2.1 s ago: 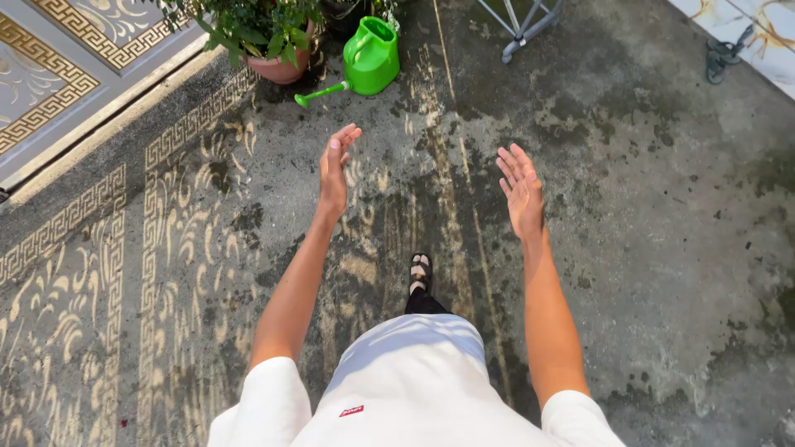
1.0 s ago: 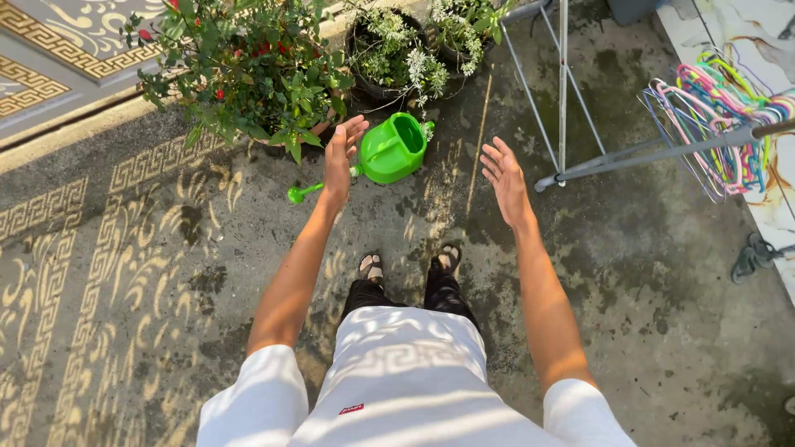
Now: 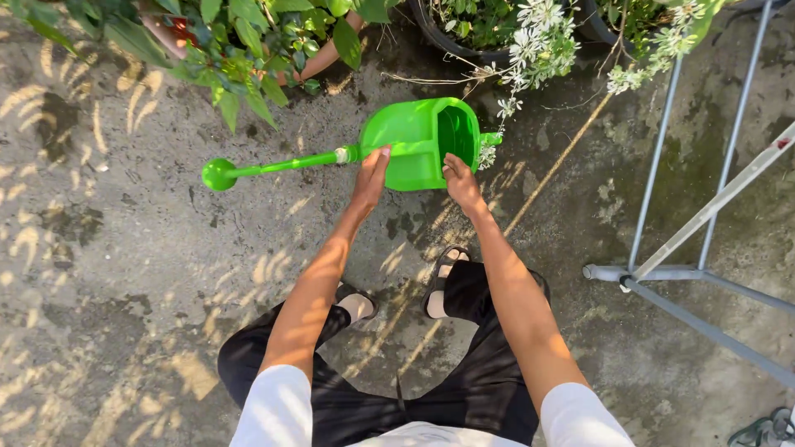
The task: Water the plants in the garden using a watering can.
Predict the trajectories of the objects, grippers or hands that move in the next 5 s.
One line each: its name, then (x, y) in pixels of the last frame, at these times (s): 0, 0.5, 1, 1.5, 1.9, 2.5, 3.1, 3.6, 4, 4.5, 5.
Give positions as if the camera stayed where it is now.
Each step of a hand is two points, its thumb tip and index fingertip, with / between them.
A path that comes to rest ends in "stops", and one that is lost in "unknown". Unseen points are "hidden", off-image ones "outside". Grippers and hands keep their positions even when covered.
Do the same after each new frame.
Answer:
green plastic watering can: (417, 144) (411, 154) (410, 226) (438, 288) (635, 262) (776, 298) outside outside (517, 316) (330, 277) (401, 169)
left hand: (385, 150)/(394, 145) (378, 157)/(379, 150) (354, 215)/(365, 227) (380, 265)/(368, 240) outside/(690, 85) outside unknown
right hand: (445, 165)/(446, 152) (416, 170)/(419, 168) (413, 257)/(417, 245) outside outside outside outside unknown

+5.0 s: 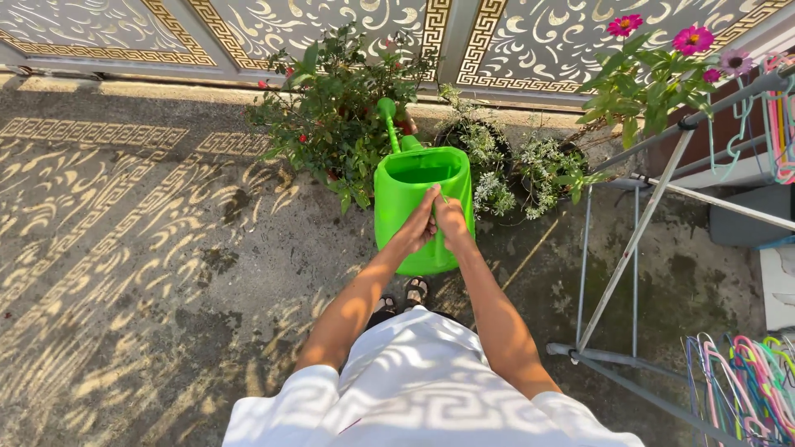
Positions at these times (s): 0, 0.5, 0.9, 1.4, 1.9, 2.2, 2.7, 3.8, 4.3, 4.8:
green plastic watering can: (422, 206) (438, 206) (446, 203) (439, 190) (436, 186) (449, 179) (452, 186) (436, 195) (527, 231) (546, 233)
left hand: (435, 185)/(433, 210) (461, 188)/(458, 209) (471, 189)/(466, 210) (435, 205)/(464, 194) (458, 174)/(458, 197) (475, 166)/(460, 189) (480, 172)/(461, 191) (463, 185)/(449, 204) (556, 228)/(537, 244) (576, 233)/(553, 250)
right hand: (436, 188)/(431, 207) (461, 192)/(450, 209) (472, 193)/(458, 203) (469, 197)/(453, 195) (465, 188)/(452, 184) (475, 173)/(454, 175) (481, 181)/(458, 183) (463, 194)/(443, 196) (551, 235)/(528, 231) (573, 240)/(554, 234)

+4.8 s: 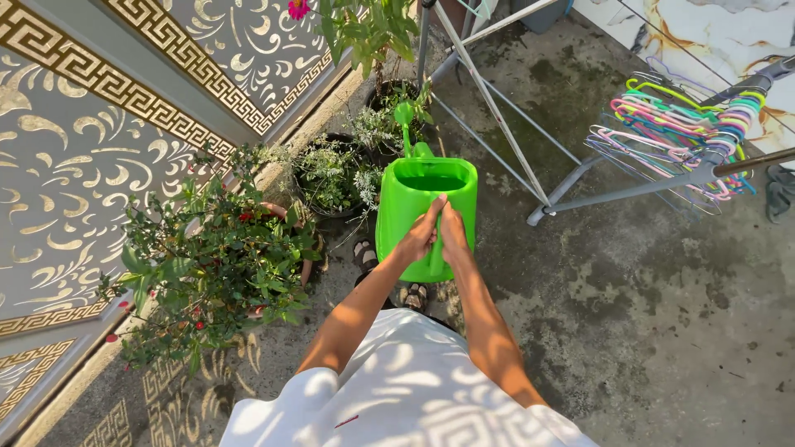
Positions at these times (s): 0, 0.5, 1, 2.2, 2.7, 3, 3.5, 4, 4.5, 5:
green plastic watering can: (426, 215) (404, 163) (382, 137) (450, 154) (445, 163) (420, 193) (391, 254) (412, 230) (442, 157) (456, 137)
left hand: (442, 197)/(445, 218) (420, 139)/(426, 161) (395, 109)/(401, 132) (460, 127)/(470, 148) (448, 144)/(462, 162) (422, 174)/(437, 193) (387, 233)/(406, 248) (416, 213)/(429, 232) (447, 135)/(455, 153) (457, 114)/(463, 139)
right hand: (447, 198)/(432, 208) (426, 142)/(412, 155) (406, 117)/(392, 134) (459, 128)/(448, 144) (452, 144)/(438, 150) (426, 173)/(419, 189) (394, 228)/(391, 246) (420, 211)/(418, 229) (451, 140)/(441, 152) (463, 117)/(457, 136)

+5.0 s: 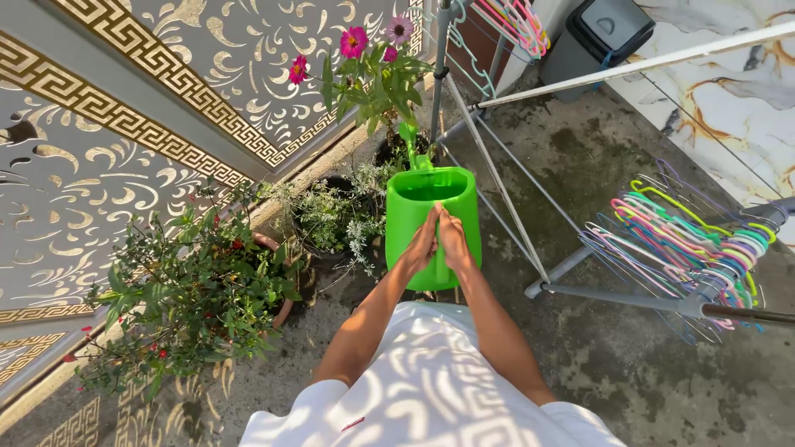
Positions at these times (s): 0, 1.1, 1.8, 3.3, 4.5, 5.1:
green plastic watering can: (432, 225) (345, 287) (269, 372) outside outside outside
left hand: (434, 205)/(439, 228) (337, 272)/(358, 284) (261, 358)/(287, 362) outside outside outside
right hand: (443, 206)/(435, 223) (352, 263)/(344, 276) (277, 342)/(282, 362) outside outside outside

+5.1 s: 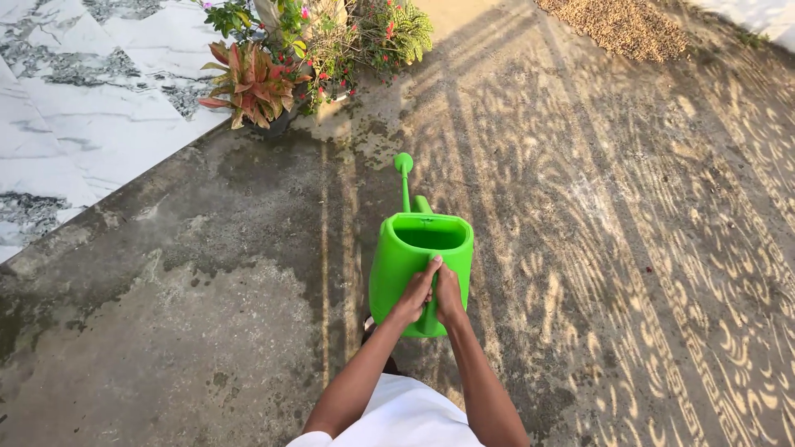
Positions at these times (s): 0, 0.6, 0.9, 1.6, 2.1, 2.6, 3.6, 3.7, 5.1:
green plastic watering can: (421, 269) (407, 135) (392, 101) (366, 37) (321, 25) (297, 15) outside outside outside
left hand: (437, 258)/(434, 278) (421, 121)/(417, 144) (404, 86)/(405, 107) (371, 22)/(379, 41) (319, 6)/(330, 23) outside/(311, 13) outside outside outside
right hand: (442, 259)/(428, 272) (427, 130)/(415, 142) (408, 91)/(399, 104) (372, 27)/(371, 39) (324, 14)/(323, 24) (307, 5)/(305, 17) outside outside outside

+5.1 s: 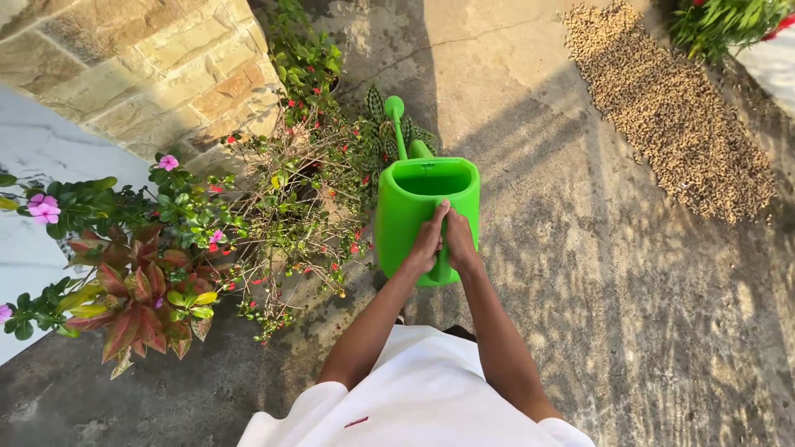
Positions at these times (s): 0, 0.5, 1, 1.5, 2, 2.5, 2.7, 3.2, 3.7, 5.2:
green plastic watering can: (427, 216) (431, 176) (471, 152) (507, 187) (517, 179) (532, 106) (534, 92) (520, 43) (466, 5) outside
left hand: (445, 203)/(445, 225) (438, 151)/(446, 171) (475, 130)/(483, 148) (517, 166)/(518, 173) (532, 152)/(532, 163) (534, 79)/(538, 93) (534, 68)/(539, 81) (528, 12)/(525, 28) outside outside
right hand: (449, 203)/(438, 219) (441, 155)/(435, 172) (474, 134)/(473, 151) (506, 167)/(500, 182) (516, 157)/(505, 166) (525, 86)/(519, 103) (528, 74)/(517, 89) (515, 25)/(502, 41) outside/(455, 3) outside

